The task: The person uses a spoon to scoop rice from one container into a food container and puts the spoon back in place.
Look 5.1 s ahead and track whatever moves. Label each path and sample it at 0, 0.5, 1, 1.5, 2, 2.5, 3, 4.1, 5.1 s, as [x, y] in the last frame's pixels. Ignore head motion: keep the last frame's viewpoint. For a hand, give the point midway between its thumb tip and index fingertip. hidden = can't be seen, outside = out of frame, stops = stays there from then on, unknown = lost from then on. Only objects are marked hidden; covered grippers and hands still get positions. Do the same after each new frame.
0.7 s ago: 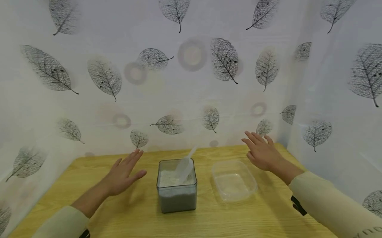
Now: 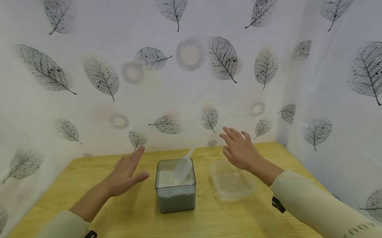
translucent plastic scoop spoon: [184, 167] [184, 167] [184, 166] [184, 169] [185, 174] [184, 175] [184, 174] [183, 173] [185, 171]
left hand: [147, 161] [160, 178] [169, 186] stops
right hand: [221, 141] [203, 138] [191, 145] [193, 158] [196, 168] [196, 168] [197, 168] [198, 169] [202, 172]

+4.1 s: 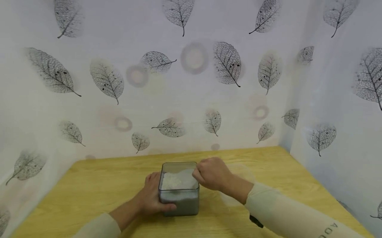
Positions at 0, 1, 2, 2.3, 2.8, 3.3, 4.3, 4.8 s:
translucent plastic scoop spoon: [186, 177] [187, 175] [188, 168] [191, 163] [200, 158] [218, 155] [244, 172] [242, 175]
right hand: [201, 173] [206, 176] [209, 169] [212, 165] [221, 159] [239, 160] [264, 174] [259, 171]

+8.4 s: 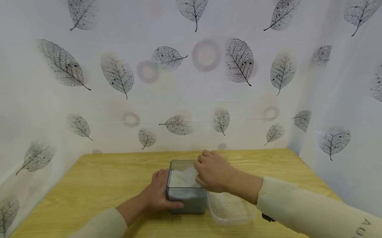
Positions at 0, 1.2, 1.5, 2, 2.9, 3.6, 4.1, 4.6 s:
translucent plastic scoop spoon: [189, 175] [194, 171] [199, 166] [220, 156] [255, 180] [247, 179] [228, 179] [237, 185]
right hand: [201, 175] [211, 169] [215, 165] [237, 158] [269, 179] [261, 172] [241, 172] [250, 178]

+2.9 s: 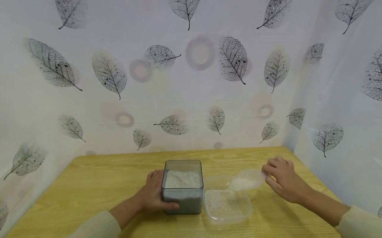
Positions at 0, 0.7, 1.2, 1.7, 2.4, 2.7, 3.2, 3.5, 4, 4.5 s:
translucent plastic scoop spoon: [250, 178] [241, 177] [223, 178] [232, 184] [232, 175] [222, 153] [198, 165] [192, 170] [190, 177] [190, 178]
right hand: [264, 177] [255, 171] [236, 171] [245, 176] [245, 168] [239, 149] [214, 159] [203, 158] [197, 163] [201, 174]

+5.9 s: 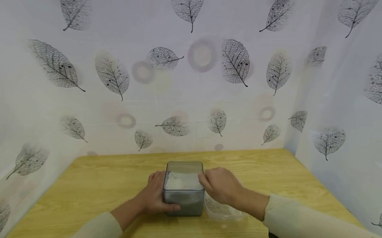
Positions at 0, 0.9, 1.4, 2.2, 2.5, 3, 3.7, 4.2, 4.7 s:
translucent plastic scoop spoon: [190, 180] [192, 173] [209, 166] [232, 184] [232, 193] [231, 199] [221, 157] [193, 169] [180, 171]
right hand: [206, 181] [212, 172] [230, 167] [252, 184] [251, 190] [251, 191] [243, 157] [210, 163] [193, 166]

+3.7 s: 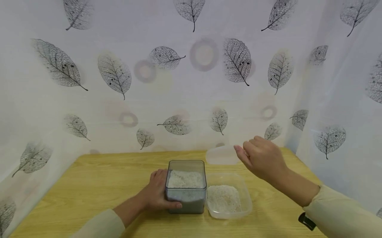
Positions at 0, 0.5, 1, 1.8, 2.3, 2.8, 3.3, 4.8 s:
translucent plastic scoop spoon: [223, 155] [195, 167] [183, 170] [182, 179] [184, 179] [190, 177] [193, 170] [252, 184]
right hand: [245, 156] [212, 162] [195, 164] [195, 177] [199, 177] [207, 176] [214, 169] [273, 184]

